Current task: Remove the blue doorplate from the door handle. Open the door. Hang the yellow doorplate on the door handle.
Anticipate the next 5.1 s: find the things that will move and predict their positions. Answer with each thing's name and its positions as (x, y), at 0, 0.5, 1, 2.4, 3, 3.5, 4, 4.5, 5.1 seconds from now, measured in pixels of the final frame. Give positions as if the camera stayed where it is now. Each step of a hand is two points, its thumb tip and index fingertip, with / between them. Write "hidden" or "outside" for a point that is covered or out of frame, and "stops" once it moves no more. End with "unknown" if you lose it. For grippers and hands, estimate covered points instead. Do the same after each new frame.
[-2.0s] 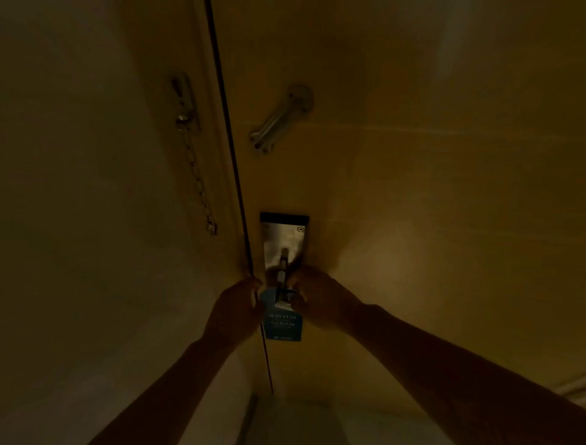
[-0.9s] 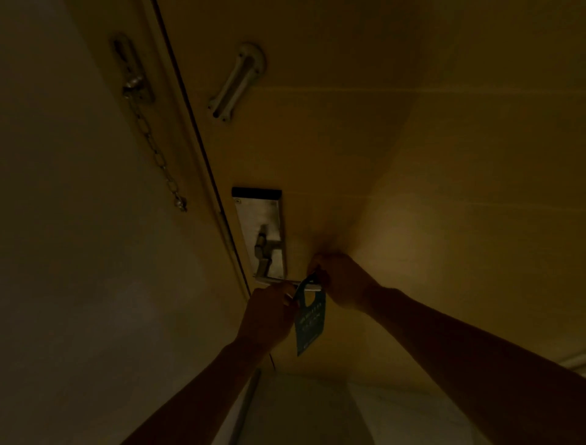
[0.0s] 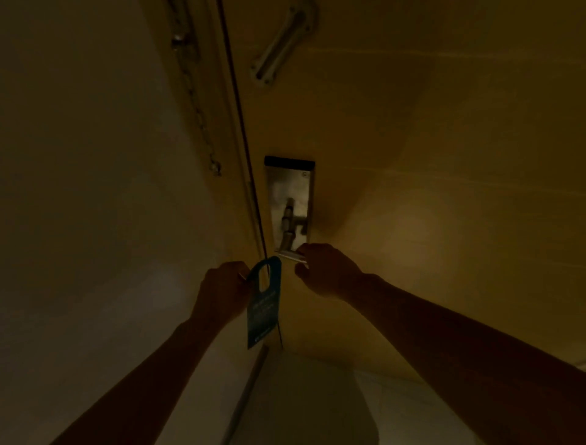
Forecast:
blue and yellow door hanger sign: (264, 304) (233, 304) (217, 337) outside hidden hidden hidden hidden hidden
wooden door with metal lever handles: (407, 174) (394, 180) (405, 202) outside hidden hidden hidden hidden hidden
left hand: (250, 279)/(249, 287) (214, 276)/(211, 287) (196, 311)/(194, 323) outside unknown
right hand: (297, 264)/(300, 254) (277, 266)/(290, 255) (270, 289)/(293, 277) outside unknown

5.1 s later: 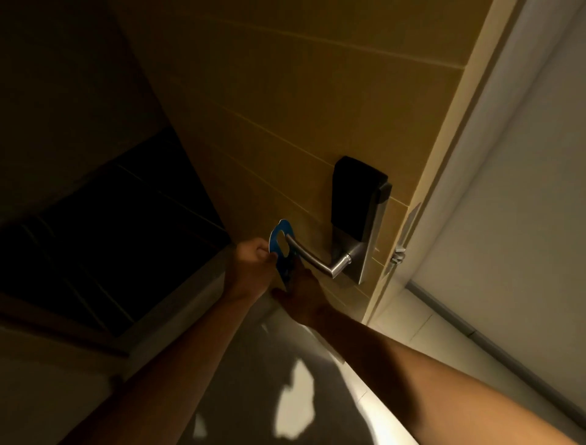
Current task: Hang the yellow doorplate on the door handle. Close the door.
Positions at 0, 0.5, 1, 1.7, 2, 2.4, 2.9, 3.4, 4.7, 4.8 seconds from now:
blue and yellow door hanger sign: (285, 260) (297, 257) (337, 315) (327, 289) (326, 322) (326, 322) (326, 322) hidden hidden hidden
wooden door with metal lever handles: (298, 133) (298, 133) (298, 133) (298, 133) (281, 109) (257, 105) (153, 145) (46, 162) (12, 170) (10, 170)
left hand: (274, 253)/(275, 260) (294, 263)/(297, 261) (329, 299)/(337, 287) (332, 255)/(337, 249) (347, 208)/(341, 181) (300, 232)/(274, 191) (142, 356)/(86, 290) outside outside outside
right hand: (272, 289)/(285, 254) (289, 274)/(290, 270) (349, 293)/(349, 295) (416, 244)/(419, 232) (405, 186)/(413, 165) (374, 224)/(371, 197) (230, 302)/(170, 294) (62, 336)/(38, 297) outside outside

